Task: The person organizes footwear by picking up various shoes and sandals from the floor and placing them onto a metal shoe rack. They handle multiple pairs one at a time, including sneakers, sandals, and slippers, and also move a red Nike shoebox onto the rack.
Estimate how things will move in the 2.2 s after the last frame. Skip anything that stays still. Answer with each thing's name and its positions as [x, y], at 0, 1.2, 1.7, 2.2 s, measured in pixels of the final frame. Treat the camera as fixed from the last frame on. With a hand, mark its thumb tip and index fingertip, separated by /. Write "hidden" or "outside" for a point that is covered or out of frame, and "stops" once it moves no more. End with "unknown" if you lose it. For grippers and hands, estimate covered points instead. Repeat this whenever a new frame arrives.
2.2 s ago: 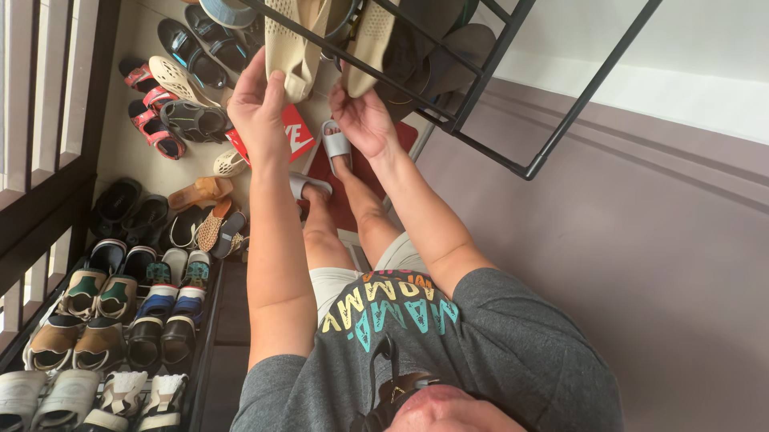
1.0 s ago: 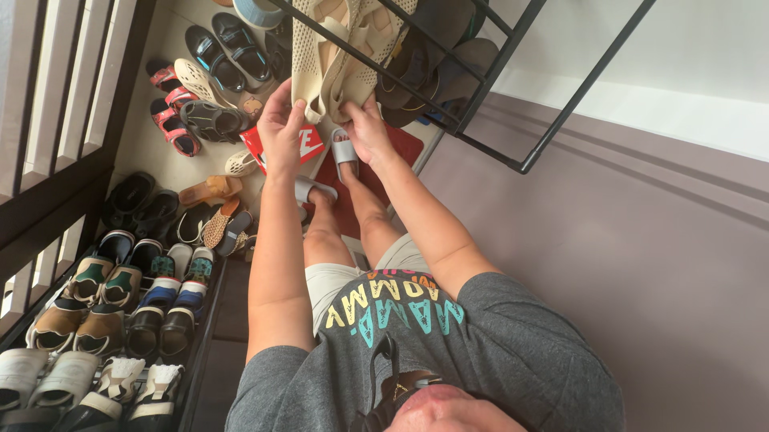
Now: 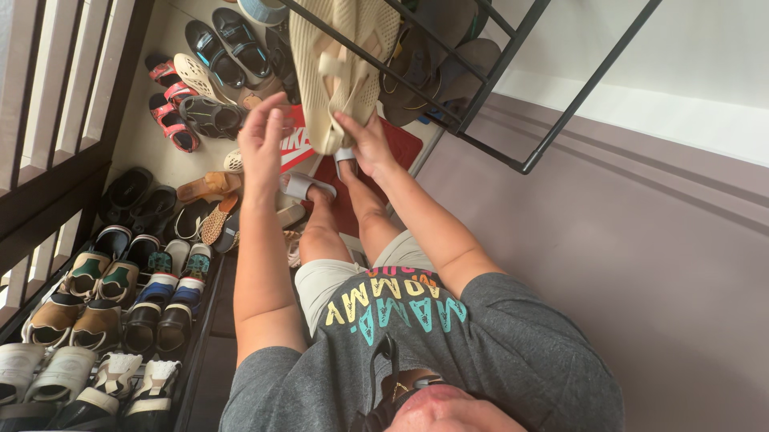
beige mesh shoe: [320, 74] [326, 151] [327, 143] [328, 142]
beige mesh shoe: [364, 66] [351, 124] [355, 115] [355, 117]
right hand: [341, 116]/[346, 91] [349, 182]/[355, 151] [352, 171]/[356, 143] [351, 170]/[356, 143]

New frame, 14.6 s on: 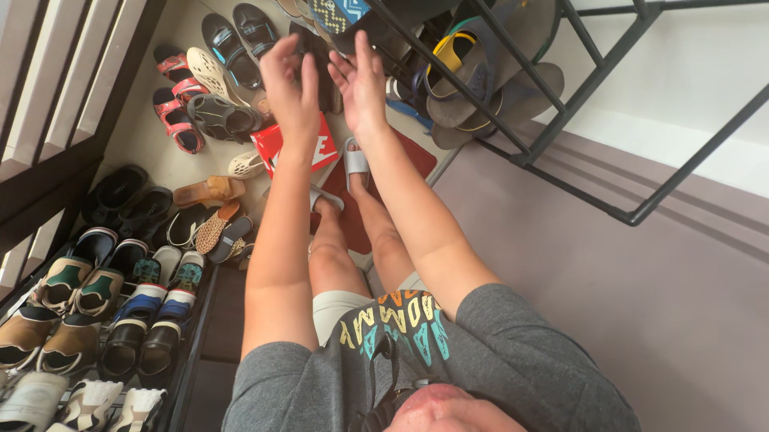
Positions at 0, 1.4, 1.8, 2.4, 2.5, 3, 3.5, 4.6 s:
blue patterned flip-flop: [340, 10] [362, 45] [319, 106] [340, 104] [332, 95] [332, 76] [322, 52] [324, 27]
blue patterned flip-flop: hidden [402, 72] [355, 140] [350, 99] [354, 98] [353, 77] [383, 66] [365, 43]
left hand: [309, 61]/[291, 43] [342, 99]/[330, 61] [315, 192]/[297, 165] [344, 171]/[331, 143] [347, 166]/[331, 140] [343, 145]/[328, 134] [304, 87]/[293, 71] [310, 19]/[301, 12]
right hand: [363, 43]/[355, 44] [357, 147]/[385, 134] [366, 199]/[370, 191] [358, 147]/[362, 131] [359, 141]/[360, 125] [354, 124]/[359, 110] [383, 96]/[410, 76] [372, 51]/[394, 40]

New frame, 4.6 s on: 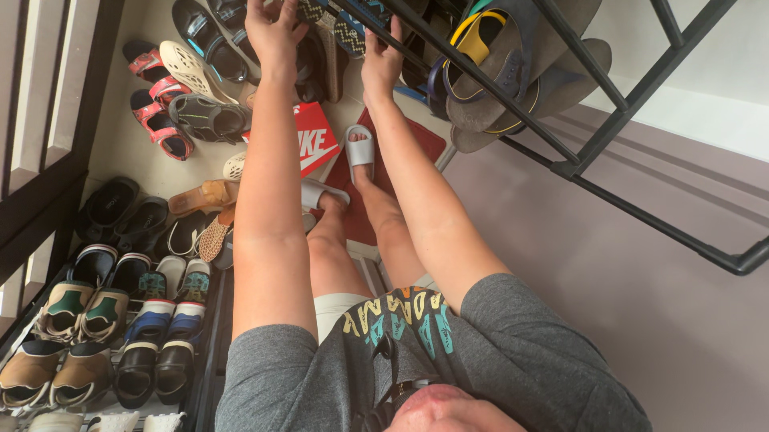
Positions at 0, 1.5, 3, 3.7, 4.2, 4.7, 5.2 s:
brown slide sandal: hidden hidden [309, 30] [305, 11] [312, 3] stops
brown slide sandal: hidden [245, 15] [378, 44] [362, 23] [357, 27] stops
gray sandal with navy and yellow straps: [511, 60] [511, 60] [511, 60] [511, 60] [511, 60] [512, 62] [476, 86]
left hand: outside [133, 18]/outside [293, 50]/[282, 33] [299, 7]/outside [448, 101]/[417, 68] [457, 108]/[442, 95] [429, 153]/[414, 112]
right hand: [369, 30]/[395, 13] [258, 29]/[269, 5] [372, 81]/[382, 68] [378, 63]/[391, 44] [475, 141]/[450, 121] [463, 140]/[473, 127] [452, 157]/[470, 140]

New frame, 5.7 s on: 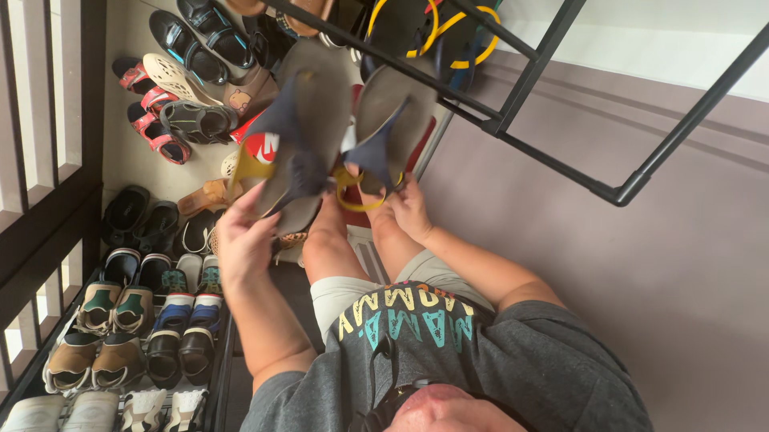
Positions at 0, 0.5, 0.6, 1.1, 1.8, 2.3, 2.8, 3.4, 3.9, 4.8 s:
gray sandal with navy and yellow straps: [294, 138] [193, 185] [201, 182] [238, 168] [294, 133] [345, 117] [382, 111] [390, 78] hidden hidden
gray sandal with navy and yellow straps: [387, 132] [344, 122] [347, 107] hidden hidden hidden hidden hidden hidden hidden
left hand: [274, 217]/[260, 183] [204, 252]/[182, 230] [210, 245]/[189, 224] [245, 225]/[231, 203] [291, 191]/[282, 166] [330, 163]/[326, 141] [340, 123]/[340, 100] [358, 55]/[350, 49] [353, 54]/[347, 48] [381, 82]/[360, 57]
right hand: [387, 191]/[390, 178] [364, 174]/[364, 162] [363, 152]/[365, 141] [381, 67]/[383, 59] [376, 44]/[376, 41] [366, 142]/[362, 122] [384, 148]/[403, 121] [398, 110]/[420, 89] [400, 49]/[400, 41] [444, 93]/[416, 79]

